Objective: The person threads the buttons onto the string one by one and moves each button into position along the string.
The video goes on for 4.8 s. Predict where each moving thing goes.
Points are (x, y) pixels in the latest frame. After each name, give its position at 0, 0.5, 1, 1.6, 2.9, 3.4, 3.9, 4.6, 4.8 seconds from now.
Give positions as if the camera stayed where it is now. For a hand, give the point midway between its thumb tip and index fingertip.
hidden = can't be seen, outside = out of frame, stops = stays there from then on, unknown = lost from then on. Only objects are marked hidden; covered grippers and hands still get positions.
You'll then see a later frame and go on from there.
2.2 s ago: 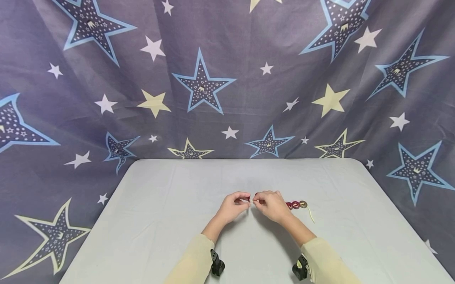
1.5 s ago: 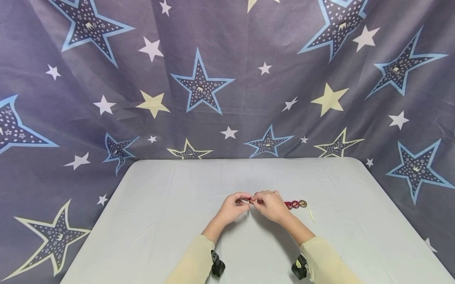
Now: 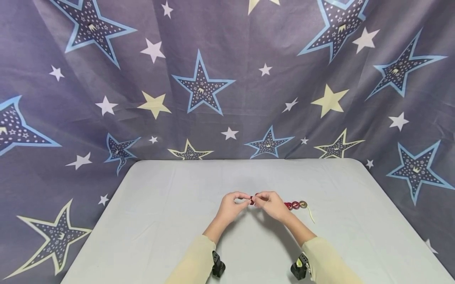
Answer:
dark red button: (252, 201) (251, 200) (250, 200) (250, 201) (253, 203) (256, 203) (259, 204) (263, 205) (264, 205)
pale yellow string with threaded buttons: (288, 206) (287, 206) (287, 206) (287, 205) (290, 205) (292, 205) (269, 204) stops
right hand: (248, 199) (246, 203) (245, 201) (245, 200) (249, 204) (251, 203) (254, 204) (259, 205) (260, 205)

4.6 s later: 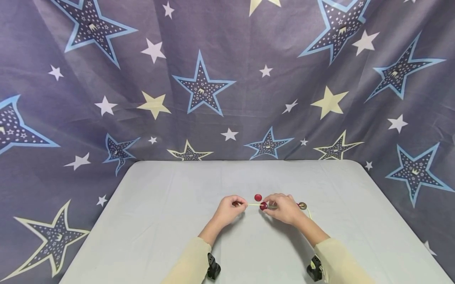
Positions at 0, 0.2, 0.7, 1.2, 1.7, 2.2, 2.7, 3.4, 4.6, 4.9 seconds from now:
dark red button: (263, 206) (264, 206) (267, 205) (269, 205) (271, 206) (274, 206) (277, 206) (277, 207) hidden hidden
right hand: (258, 206) (259, 206) (262, 206) (265, 206) (267, 206) (270, 206) (273, 206) (273, 207) (259, 202) (252, 203)

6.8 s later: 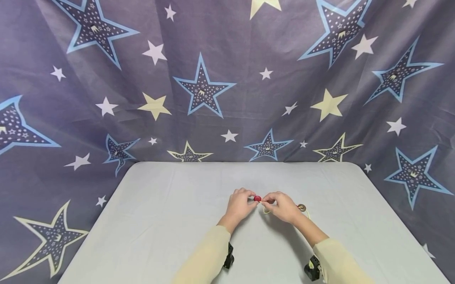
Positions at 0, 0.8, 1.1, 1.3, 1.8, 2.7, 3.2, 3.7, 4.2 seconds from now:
bright red button: (257, 199) (257, 199) (257, 199) (257, 199) (254, 195) (247, 193) (243, 198) (244, 201) (247, 203)
pale yellow string with threaded buttons: (267, 211) (269, 211) (269, 211) (269, 211) (268, 211) (266, 212) (265, 211) (290, 208) (290, 208)
left hand: (252, 199) (254, 198) (254, 198) (254, 199) (252, 196) (244, 194) (240, 198) (241, 200) (243, 201)
right hand: (257, 203) (260, 203) (260, 203) (260, 203) (259, 203) (254, 203) (252, 202) (248, 203) (248, 203)

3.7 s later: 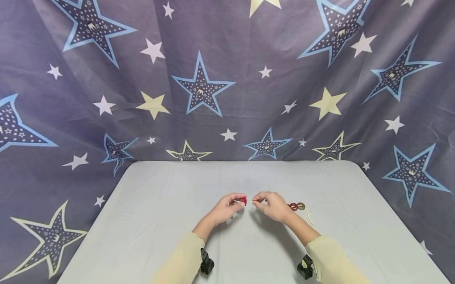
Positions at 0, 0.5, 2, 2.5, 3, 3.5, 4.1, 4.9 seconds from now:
bright red button: (244, 200) (247, 202) (250, 200) stops

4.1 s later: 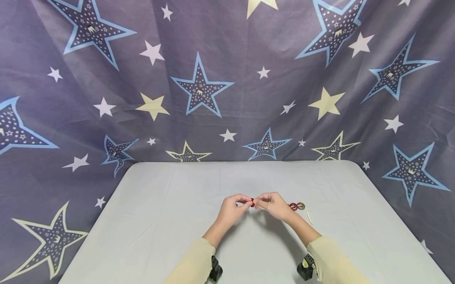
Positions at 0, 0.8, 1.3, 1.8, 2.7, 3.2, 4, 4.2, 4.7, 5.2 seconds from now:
bright red button: (252, 203) (253, 202) (252, 202) (253, 205) (260, 208) (265, 209) (271, 208) stops
pale yellow string with threaded buttons: (289, 207) (290, 206) (289, 206) (291, 207) (269, 209) (271, 209) (276, 208) stops
left hand: (247, 200) (246, 202) (245, 204) (245, 205) (243, 206) (241, 206) (239, 208) stops
right hand: (249, 202) (249, 205) (247, 204) (248, 206) (255, 208) (261, 209) (267, 208) (267, 208) (270, 207) (292, 199)

